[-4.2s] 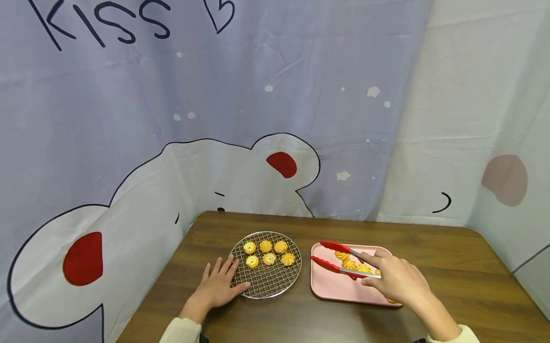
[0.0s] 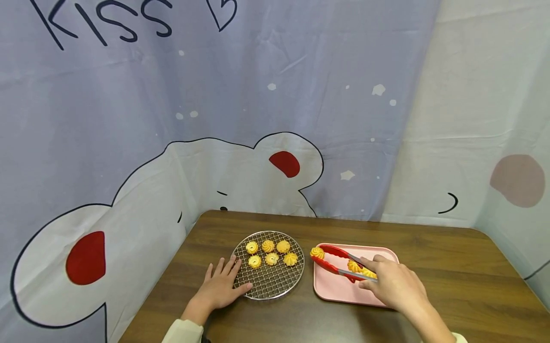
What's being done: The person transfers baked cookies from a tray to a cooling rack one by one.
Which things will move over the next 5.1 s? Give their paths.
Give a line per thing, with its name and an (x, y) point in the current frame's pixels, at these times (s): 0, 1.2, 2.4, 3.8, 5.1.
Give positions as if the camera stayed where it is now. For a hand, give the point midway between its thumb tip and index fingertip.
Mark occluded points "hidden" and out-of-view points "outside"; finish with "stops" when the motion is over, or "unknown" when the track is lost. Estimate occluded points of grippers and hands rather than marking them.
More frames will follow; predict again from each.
red-tipped metal tongs: (350, 266) (326, 280) (347, 276) (388, 277) (387, 275)
round swirled yellow cookie: (317, 253) (292, 270) (288, 275) stops
right hand: (352, 271) (329, 283) (348, 280) (391, 280) (389, 278)

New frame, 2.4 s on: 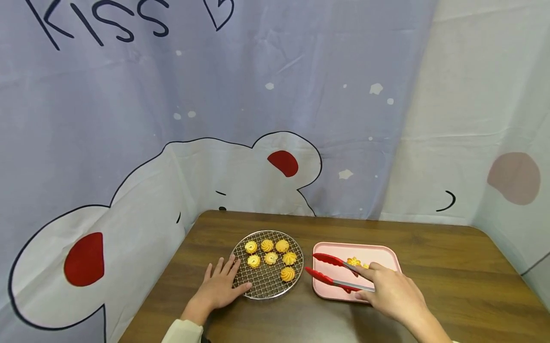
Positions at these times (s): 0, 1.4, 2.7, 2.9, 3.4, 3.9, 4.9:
red-tipped metal tongs: (345, 274) (387, 275) (385, 274) (383, 272) (370, 271) (352, 269) (318, 270)
ridged yellow cookie: (353, 262) (353, 262) (353, 262) (349, 260) (336, 259) (319, 259) (284, 263)
right hand: (347, 279) (389, 278) (388, 276) (386, 276) (373, 276) (355, 275) (321, 273)

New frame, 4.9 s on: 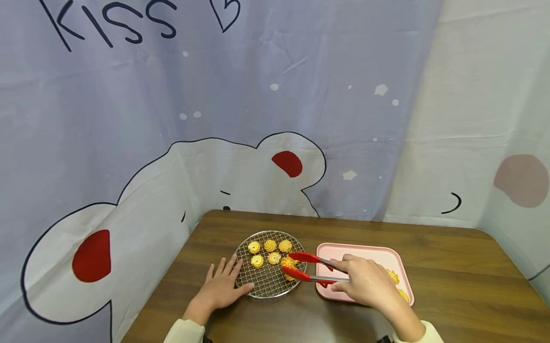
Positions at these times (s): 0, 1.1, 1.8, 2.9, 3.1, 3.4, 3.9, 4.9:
red-tipped metal tongs: (321, 270) (306, 274) (320, 272) (378, 276) (389, 279) (399, 281) (406, 282) (407, 277)
ridged yellow cookie: (288, 263) (275, 272) stops
right hand: (325, 273) (308, 276) (325, 276) (384, 281) (392, 283) (402, 285) (410, 286) (409, 280)

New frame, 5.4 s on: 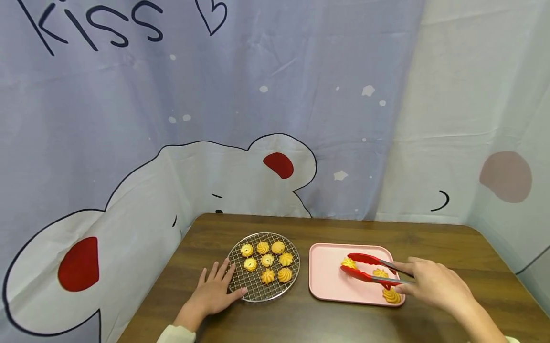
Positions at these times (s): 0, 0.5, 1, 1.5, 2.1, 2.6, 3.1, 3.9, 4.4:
red-tipped metal tongs: (382, 272) (364, 271) (346, 271) (326, 272) (304, 273) (291, 274) (286, 276) (286, 278) (305, 273)
star-shaped yellow cookie: (348, 264) (330, 264) (311, 265) (293, 268) (271, 271) (259, 274) (254, 279) (255, 284) (255, 284)
right hand: (386, 276) (367, 275) (349, 274) (331, 274) (310, 276) (296, 274) (289, 277) (290, 278) (310, 274)

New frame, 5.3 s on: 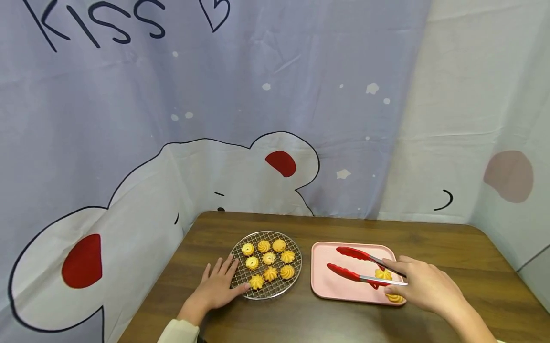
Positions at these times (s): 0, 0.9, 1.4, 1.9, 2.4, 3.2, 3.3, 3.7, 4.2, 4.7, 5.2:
red-tipped metal tongs: (370, 270) (406, 280) (414, 283) (420, 286) (416, 283) (416, 282) (415, 283) (401, 278) (372, 272) (338, 266) (311, 263)
ridged yellow cookie: (383, 275) (383, 275) (383, 275) (383, 275) (382, 275) (381, 272) (380, 272) (367, 268) (339, 265) (307, 262) (279, 261)
right hand: (375, 276) (413, 284) (420, 289) (426, 292) (418, 288) (419, 288) (417, 288) (405, 282) (375, 278) (343, 270) (315, 264)

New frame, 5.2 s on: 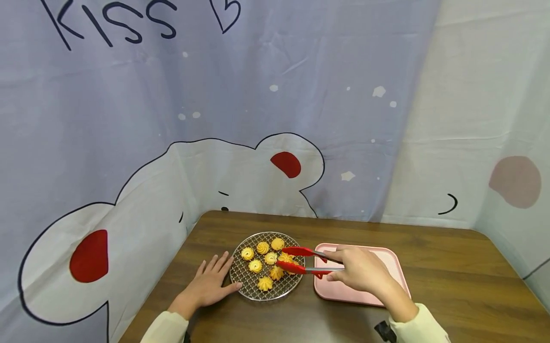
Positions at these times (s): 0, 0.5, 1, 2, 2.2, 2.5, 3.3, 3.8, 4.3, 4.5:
red-tipped metal tongs: (315, 262) (294, 260) (273, 262) (263, 262) (264, 262) (270, 258) (317, 261) (347, 264) (373, 271) (382, 275)
ridged yellow cookie: (284, 259) (264, 260) (245, 264) (239, 265) stops
right hand: (319, 264) (299, 262) (278, 264) (267, 264) (267, 265) (273, 260) (320, 264) (353, 268) (377, 277) (386, 282)

